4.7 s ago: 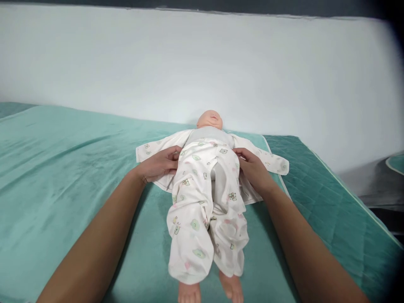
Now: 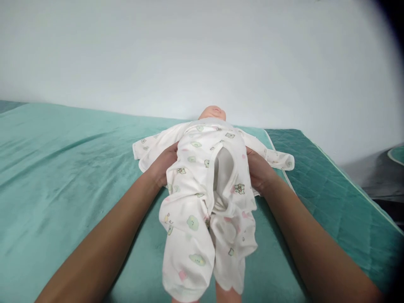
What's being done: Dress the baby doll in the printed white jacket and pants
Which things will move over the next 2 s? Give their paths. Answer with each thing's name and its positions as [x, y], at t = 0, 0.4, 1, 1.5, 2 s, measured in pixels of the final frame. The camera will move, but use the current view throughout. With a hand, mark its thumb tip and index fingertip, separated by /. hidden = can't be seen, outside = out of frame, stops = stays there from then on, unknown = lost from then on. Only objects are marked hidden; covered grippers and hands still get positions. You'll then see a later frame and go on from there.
left hand: [192, 158]/[194, 147] [194, 160]/[197, 149] [199, 155]/[198, 143] [198, 153]/[197, 148] [186, 138]/[186, 136]
right hand: [230, 155]/[224, 147] [228, 158]/[224, 148] [229, 152]/[226, 151] [233, 155]/[228, 149] [240, 141]/[237, 142]

